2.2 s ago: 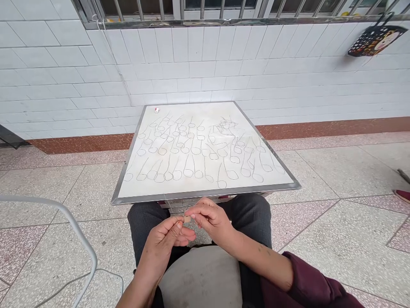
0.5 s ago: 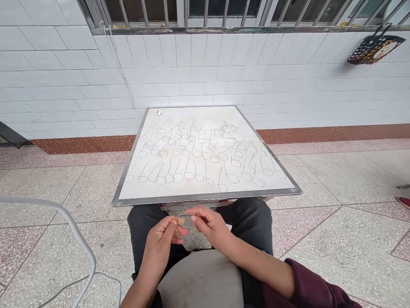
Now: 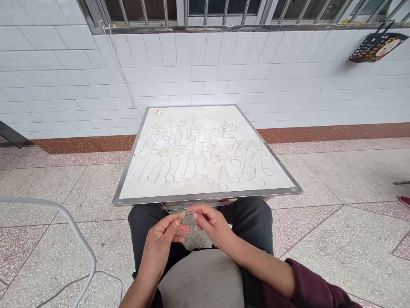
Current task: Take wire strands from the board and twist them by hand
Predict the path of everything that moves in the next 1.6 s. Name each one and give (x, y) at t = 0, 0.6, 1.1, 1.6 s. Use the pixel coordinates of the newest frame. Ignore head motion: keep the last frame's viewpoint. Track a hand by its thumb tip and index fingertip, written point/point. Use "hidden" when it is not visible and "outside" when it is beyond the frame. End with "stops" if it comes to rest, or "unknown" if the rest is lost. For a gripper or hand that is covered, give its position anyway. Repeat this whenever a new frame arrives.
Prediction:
small tan sleeve tool: (182, 216) (182, 219) (182, 224) (181, 220)
left hand: (180, 218)/(184, 216) (181, 219)/(187, 221) (181, 220)/(186, 227) (179, 219)/(185, 221)

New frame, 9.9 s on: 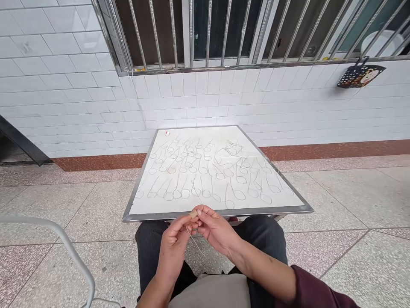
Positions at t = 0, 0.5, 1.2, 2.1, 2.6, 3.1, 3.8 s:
small tan sleeve tool: (193, 214) (179, 212) (180, 210) (194, 231) (201, 237) (198, 238) (196, 241)
thin wire strand: (193, 240) (187, 226) (174, 218) (178, 223) (193, 241) (194, 235) (184, 231)
left hand: (191, 224)/(194, 214) (180, 217)/(179, 213) (178, 217)/(181, 214) (191, 224)/(193, 237) (198, 229)/(201, 243) (199, 232)/(201, 245) (193, 231)/(198, 249)
right hand: (198, 210)/(194, 214) (190, 219)/(189, 214) (200, 213)/(199, 219) (200, 224)/(190, 214) (202, 241)/(187, 225) unknown

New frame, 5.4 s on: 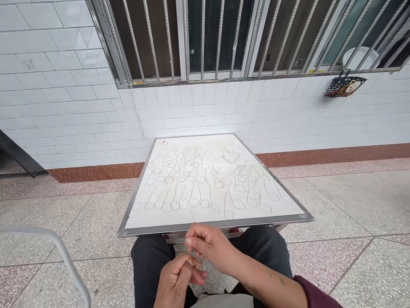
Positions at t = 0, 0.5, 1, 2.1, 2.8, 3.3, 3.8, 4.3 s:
small tan sleeve tool: (192, 262) (198, 272) (205, 285) (223, 288) (217, 276) (208, 263) (210, 265) (212, 264)
thin wire strand: (191, 243) (192, 247) (197, 262) (210, 266) (218, 289) (213, 281) (212, 260) (212, 257)
right hand: (184, 241)/(189, 247) (188, 224)/(192, 231) (214, 201)/(213, 208) (212, 269)/(210, 273) (211, 258)/(210, 267) (213, 255)/(211, 260) (212, 247)/(211, 255) (212, 245)/(211, 254)

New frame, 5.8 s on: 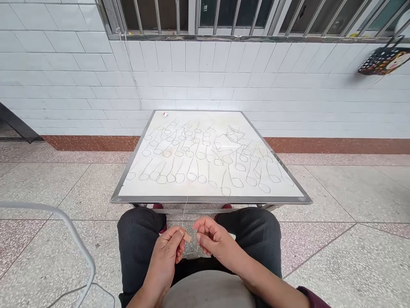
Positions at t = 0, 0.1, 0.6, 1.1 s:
small tan sleeve tool: (187, 238) (188, 239) (200, 251) (202, 256)
thin wire strand: (184, 218) (185, 219) (208, 252) (213, 255)
left hand: (187, 228)/(184, 245) (188, 229)/(186, 246) (199, 241)/(198, 259) (202, 247)/(202, 266)
right hand: (195, 234)/(195, 231) (195, 231)/(194, 228) (201, 220)/(198, 223) (207, 215)/(203, 220)

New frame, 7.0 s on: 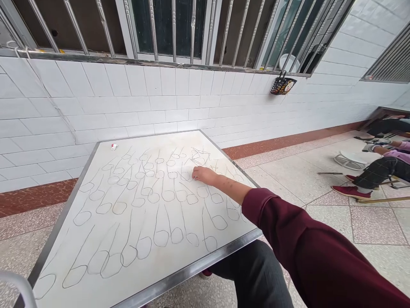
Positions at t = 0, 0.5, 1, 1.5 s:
thin wire strand: (193, 177) (197, 166) (191, 220) outside
right hand: (196, 178)/(195, 180) (201, 167)/(197, 167) (200, 204)/(196, 206) outside

